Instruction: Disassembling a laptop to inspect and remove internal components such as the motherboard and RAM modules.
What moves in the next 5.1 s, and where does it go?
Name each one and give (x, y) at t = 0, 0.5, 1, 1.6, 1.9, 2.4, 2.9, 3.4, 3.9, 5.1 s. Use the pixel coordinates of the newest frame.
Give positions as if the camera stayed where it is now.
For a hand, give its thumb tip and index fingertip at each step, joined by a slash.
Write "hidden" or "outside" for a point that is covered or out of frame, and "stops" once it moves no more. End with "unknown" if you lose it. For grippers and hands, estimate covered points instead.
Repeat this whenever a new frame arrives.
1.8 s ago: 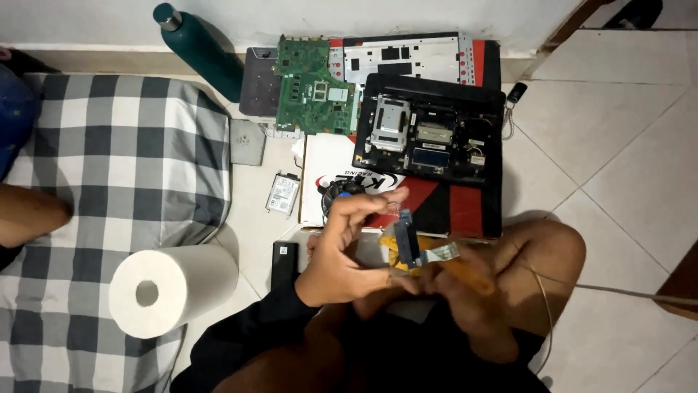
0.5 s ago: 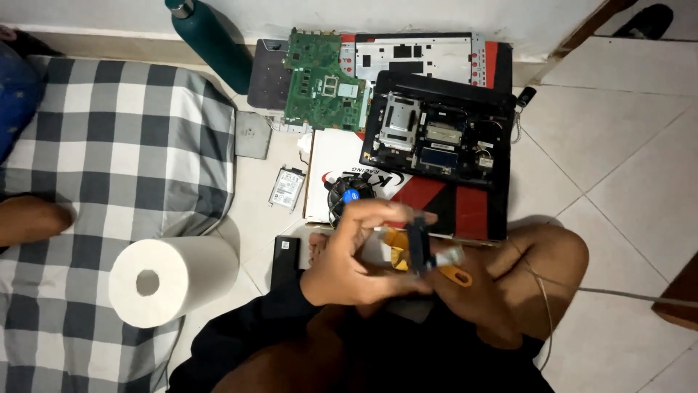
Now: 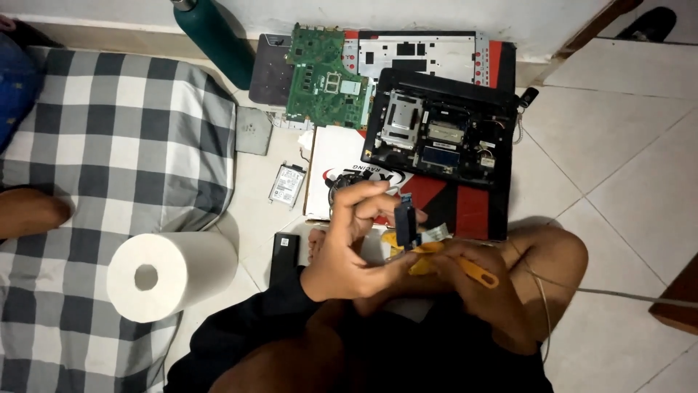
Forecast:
orange-handled brush: (456, 262) (502, 270) (482, 253) (490, 281) (492, 279) (496, 282) (496, 292) (489, 281) (481, 267) (467, 247)
small black connector board with ribbon cable: (406, 224) (403, 230) (418, 232) (429, 236) (430, 245) (424, 254) (426, 261) (421, 259) (415, 251) (429, 250)
left hand: (413, 257)/(385, 187) (413, 242)/(421, 191) (407, 266)/(436, 187) (414, 280)/(435, 194) (417, 288)/(444, 212) (413, 292)/(445, 222) (413, 303)/(452, 233) (410, 294)/(453, 232) (424, 283)/(434, 216) (425, 276)/(452, 222)
right hand: (438, 264)/(434, 268) (536, 293)/(492, 287) (489, 260)/(475, 241) (510, 265)/(498, 281) (518, 252)/(496, 257) (514, 266)/(502, 287) (501, 288)/(512, 307) (500, 300)/(488, 298) (503, 263)/(472, 262) (445, 269)/(450, 246)

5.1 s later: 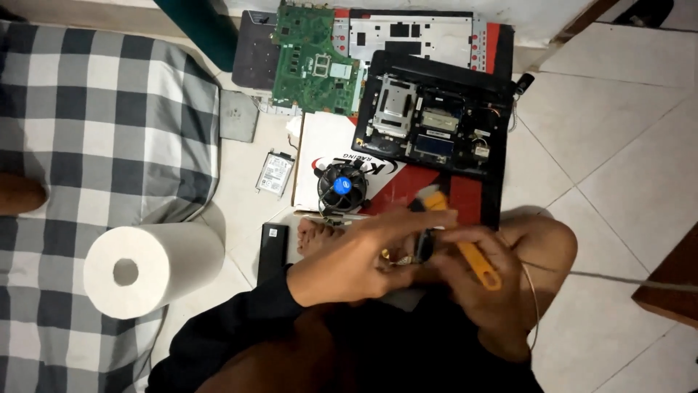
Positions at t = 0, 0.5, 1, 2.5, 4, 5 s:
orange-handled brush: (462, 241) (489, 262) (487, 248) (492, 310) (474, 210) (483, 214)
small black connector board with ribbon cable: (424, 246) (444, 268) (462, 266) (450, 234) (434, 228) (441, 228)
left hand: (421, 275)/(450, 220) (391, 265)/(425, 250) (422, 280)/(434, 237) (406, 287)/(422, 272) (332, 237)/(329, 233) (327, 299)/(297, 314)
right hand: (440, 264)/(445, 241) (467, 304)/(471, 282) (451, 270)/(480, 258) (516, 345)/(461, 317) (452, 223)/(472, 206) (453, 221)/(478, 217)

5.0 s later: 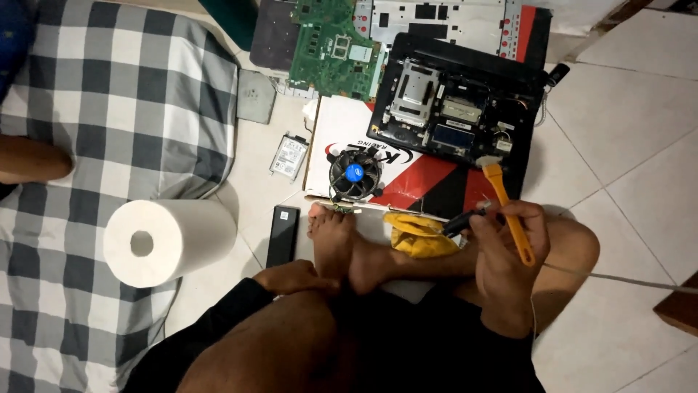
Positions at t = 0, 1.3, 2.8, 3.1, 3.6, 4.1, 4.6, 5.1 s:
orange-handled brush: (508, 211) (510, 211) (510, 214) (511, 212) (515, 208) (486, 206) (511, 245) (490, 274)
small black connector board with ribbon cable: (461, 223) (462, 222) (463, 225) (464, 224) (467, 218) (449, 230) (435, 233) (437, 232)
left hand: (339, 284)/(309, 297) (341, 283)/(311, 297) (336, 280)/(305, 302) (356, 281)/(330, 282) (370, 275)/(352, 231) (448, 275)/(472, 187) (426, 279)/(456, 200) (427, 273)/(455, 206)
right hand: (475, 216)/(502, 213) (480, 214)/(507, 215) (480, 218)/(506, 220) (480, 216)/(507, 218) (484, 211)/(507, 207) (467, 220)/(491, 212) (543, 242)/(516, 265) (515, 263)/(498, 298)

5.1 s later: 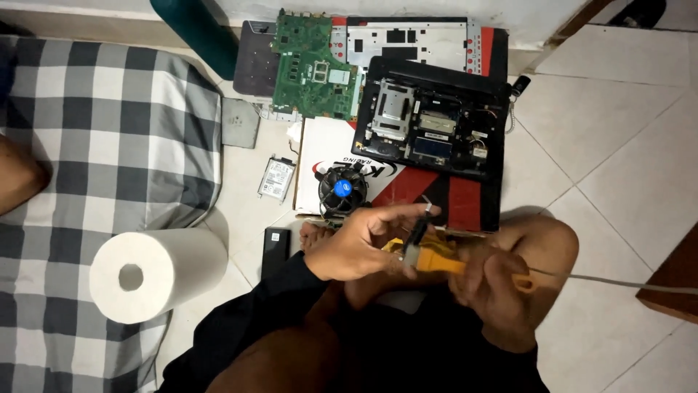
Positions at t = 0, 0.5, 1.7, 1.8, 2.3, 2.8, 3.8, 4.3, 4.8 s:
orange-handled brush: (467, 270) (464, 273) (467, 266) (472, 260) (450, 278) (443, 284) (443, 289) (443, 287) (455, 275)
small black connector board with ribbon cable: (416, 235) (414, 236) (403, 250) (401, 251) (396, 250) (397, 256) (391, 250) (394, 255) (394, 258)
left hand: (409, 274)/(430, 210) (406, 278)/(426, 212) (396, 280)/(416, 222) (397, 283)/(414, 226) (387, 280)/(407, 223) (381, 279)/(411, 231) (393, 294)/(408, 228) (394, 293)/(417, 225) (387, 300)/(417, 233)
right hand: (488, 257)/(477, 291) (476, 269)/(476, 294) (478, 265)/(489, 304) (481, 258)/(481, 287) (465, 272)/(459, 298) (456, 276)/(453, 300) (456, 280)/(450, 310) (456, 273)/(455, 295) (465, 277)/(456, 303)

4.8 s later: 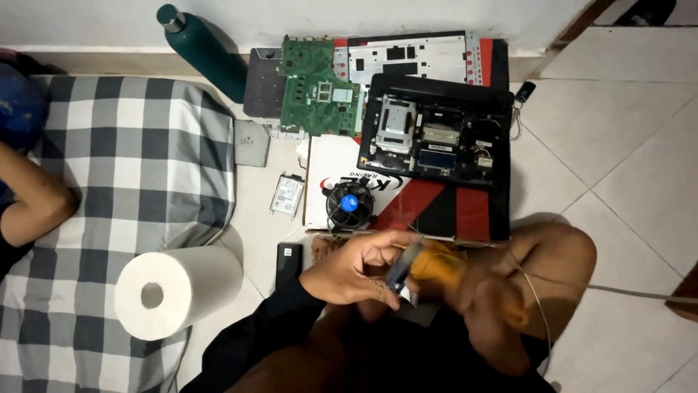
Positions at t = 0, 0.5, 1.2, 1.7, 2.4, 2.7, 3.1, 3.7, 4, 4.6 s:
orange-handled brush: (467, 284) (481, 283) (473, 284) (475, 278) (519, 281) (520, 280) (538, 272) (495, 292) (475, 268) (474, 281)
small black connector board with ribbon cable: (402, 267) (404, 272) (395, 268) (397, 272) hidden hidden hidden (427, 244) (423, 250) (423, 248)
left hand: (398, 309)/(425, 242) (397, 309)/(429, 247) (386, 307)/(416, 243) (396, 309)/(418, 245) (356, 261)/(357, 254) (354, 257)/(355, 258) (373, 267)/(374, 262) (425, 267)/(432, 218) (416, 269)/(424, 226) (410, 271)/(425, 228)
right hand: (476, 286)/(469, 312) (493, 285)/(489, 308) (480, 289)/(480, 303) (488, 285)/(487, 292) (532, 261)/(535, 309) (542, 263)/(525, 303) (529, 274)/(550, 297) (509, 286)/(480, 303) (478, 273)/(465, 286) (465, 288)/(457, 299)

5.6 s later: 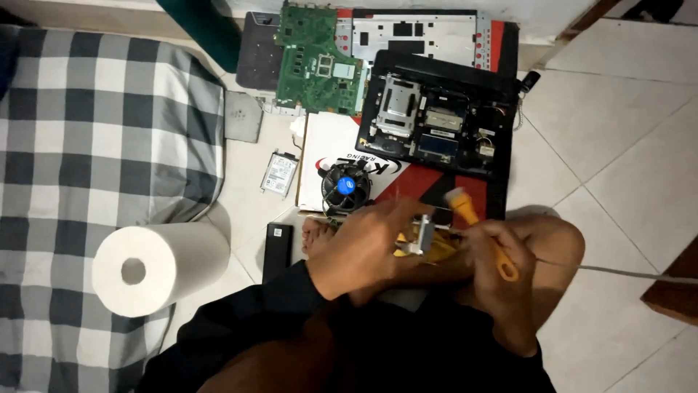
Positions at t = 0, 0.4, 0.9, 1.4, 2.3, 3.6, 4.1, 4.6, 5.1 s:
orange-handled brush: (482, 234) (469, 239) (464, 237) (465, 241) (464, 263) (359, 326) (393, 311) outside outside
small black connector board with ribbon cable: (423, 235) (454, 235) (452, 231) (451, 234) hidden outside outside (491, 346) (627, 272)
left hand: (420, 257)/(425, 212) (428, 275)/(447, 213) (422, 233)/(431, 233) (421, 228)/(419, 249) (188, 308)/(210, 299) outside outside outside (616, 314)/(631, 233)
right hand: (475, 239)/(465, 238) (462, 241)/(454, 240) (458, 239)/(453, 239) (457, 241)/(452, 244) (405, 299)/(405, 283) (417, 369)/(395, 342) (445, 352)/(428, 327) outside outside

